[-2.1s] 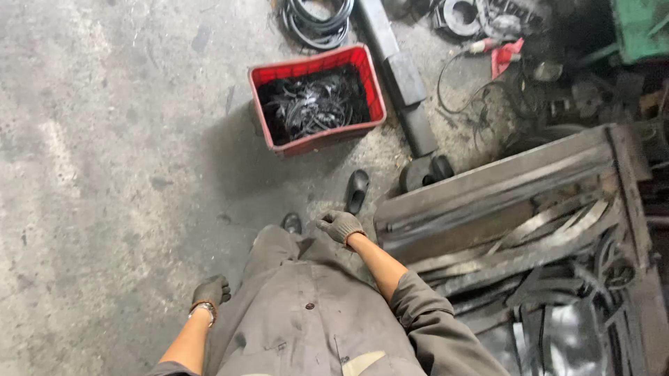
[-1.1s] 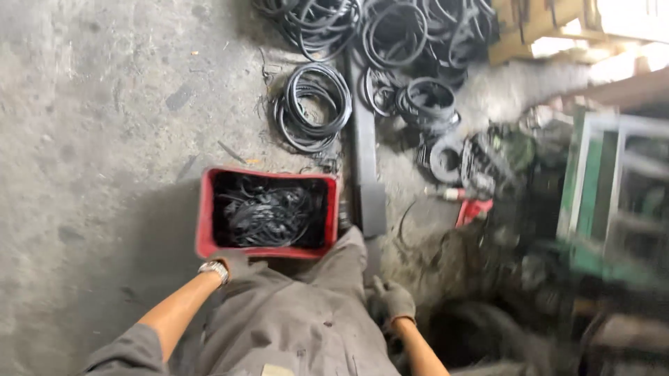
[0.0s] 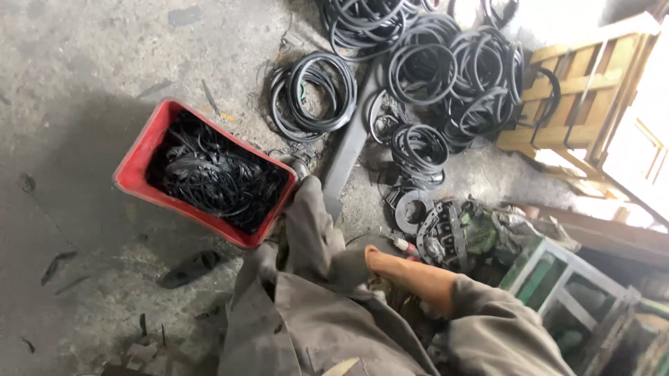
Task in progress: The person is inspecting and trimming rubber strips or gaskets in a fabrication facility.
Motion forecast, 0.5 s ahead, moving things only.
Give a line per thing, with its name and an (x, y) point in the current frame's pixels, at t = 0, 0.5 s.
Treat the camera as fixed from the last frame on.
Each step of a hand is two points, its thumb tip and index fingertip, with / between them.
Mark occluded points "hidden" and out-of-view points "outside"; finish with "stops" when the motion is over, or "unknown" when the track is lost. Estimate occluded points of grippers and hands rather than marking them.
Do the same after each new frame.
right hand: (338, 291)/(340, 287) (281, 195)/(283, 189)

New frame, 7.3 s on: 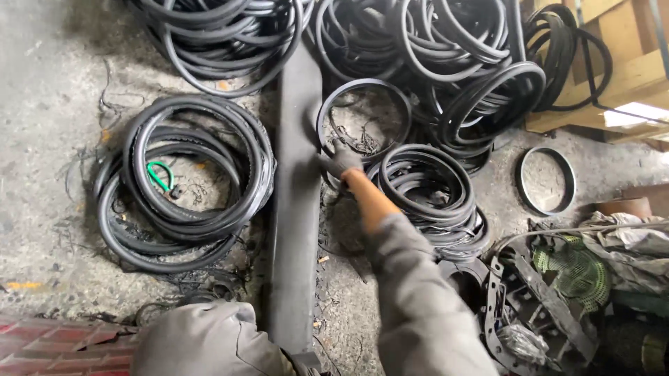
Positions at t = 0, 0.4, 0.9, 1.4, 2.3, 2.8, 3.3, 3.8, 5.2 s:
thin black rubber ring: (364, 119) (346, 112) (524, 16) hidden hidden hidden hidden hidden hidden
thick black rubber gasket with ragged edge: (199, 165) (199, 165) (199, 165) (199, 165) (203, 167) outside outside outside outside
right hand: (316, 159)/(334, 146) (339, 124)/(355, 128) (627, 55)/(590, 52) (309, 184)/(310, 184) (168, 216)/(181, 209) unknown

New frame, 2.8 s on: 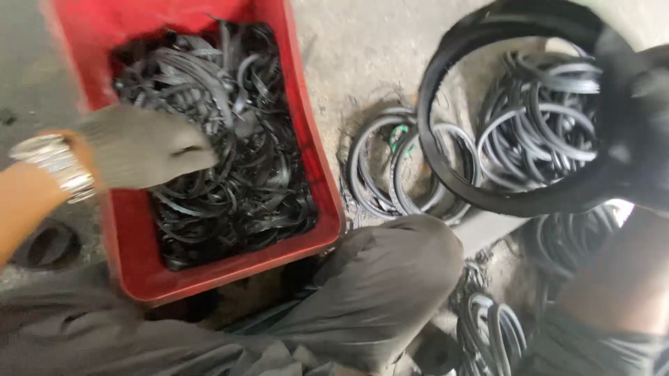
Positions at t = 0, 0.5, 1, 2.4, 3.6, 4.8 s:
thick black rubber gasket with ragged edge: (523, 107) (374, 94) (191, 79) (255, 174) (264, 174) (199, 124)
left hand: (221, 149)/(197, 149) outside (95, 81)/(199, 78) (245, 170)/(238, 152) (185, 95)/(170, 100) unknown

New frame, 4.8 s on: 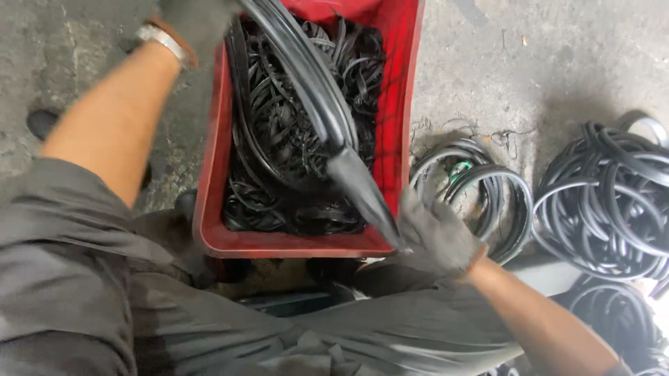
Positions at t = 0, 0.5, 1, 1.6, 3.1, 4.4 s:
thick black rubber gasket with ragged edge: (293, 99) (299, 105) (305, 98) (310, 93) (309, 91) (297, 70)
right hand: (408, 185)/(416, 230) (391, 239)/(418, 243) (349, 159)/(375, 173) (383, 143)/(387, 140) (353, 126)/(382, 148) (309, 166)/(340, 177)

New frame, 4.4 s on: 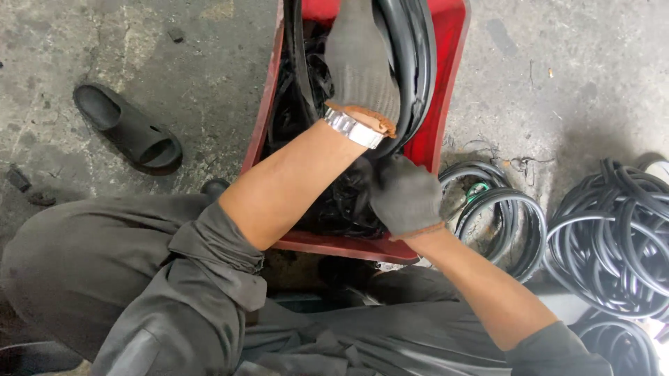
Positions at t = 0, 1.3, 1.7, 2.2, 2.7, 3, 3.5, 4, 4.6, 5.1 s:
thick black rubber gasket with ragged edge: (361, 68) (373, 92) (387, 107) (373, 122) (372, 116) (369, 116) (411, 142) (407, 138) (416, 143) (475, 121)
left hand: outside (438, 133)/(451, 121) (433, 182)/(434, 175) (329, 72)/(332, 71) (413, 113)/(414, 125) (405, 100)/(400, 122) (353, 104)/(354, 105) (336, 40)/(392, 59) (390, 104)/(400, 103) (381, 194)/(371, 174)
right hand: (356, 167)/(385, 182) (472, 106)/(454, 125) (448, 132)/(460, 145) (432, 159)/(450, 168) (422, 145)/(426, 131) (413, 102)/(411, 132) (471, 117)/(455, 143) (479, 162)/(453, 181) (487, 109)/(471, 129) (601, 143)/(551, 160)

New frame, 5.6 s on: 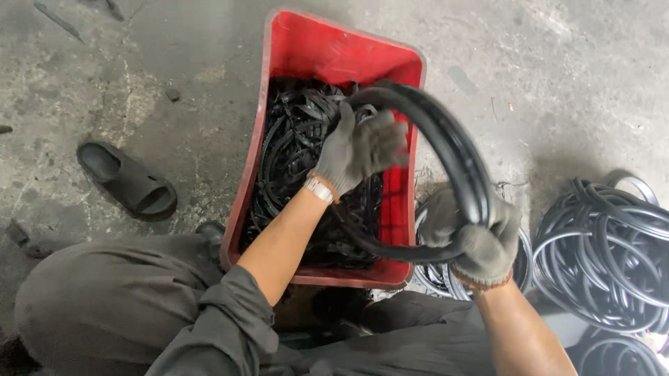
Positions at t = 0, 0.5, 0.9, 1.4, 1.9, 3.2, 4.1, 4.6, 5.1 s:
thick black rubber gasket with ragged edge: (408, 172) (359, 179) (433, 155) (466, 152) (421, 154) (401, 151) (356, 169) (303, 176) (323, 166)
green-handled scissors: hidden hidden hidden hidden hidden hidden (461, 218) (461, 218) (452, 242)
left hand: (344, 106)/(387, 117) (344, 116)/(355, 124) (371, 196)/(360, 198) (346, 136)/(339, 139) (369, 148)/(356, 151) (399, 93)/(440, 114) (336, 130)/(369, 147) (264, 120)/(294, 133) (274, 123)/(303, 134)
right hand: (471, 235)/(446, 233) (400, 186)/(378, 195) (513, 134)/(489, 150) (561, 154)/(528, 169) (476, 165)/(459, 178) (435, 194)/(433, 191) (484, 278)/(484, 282) (460, 239)/(461, 232) (454, 238)/(458, 240)

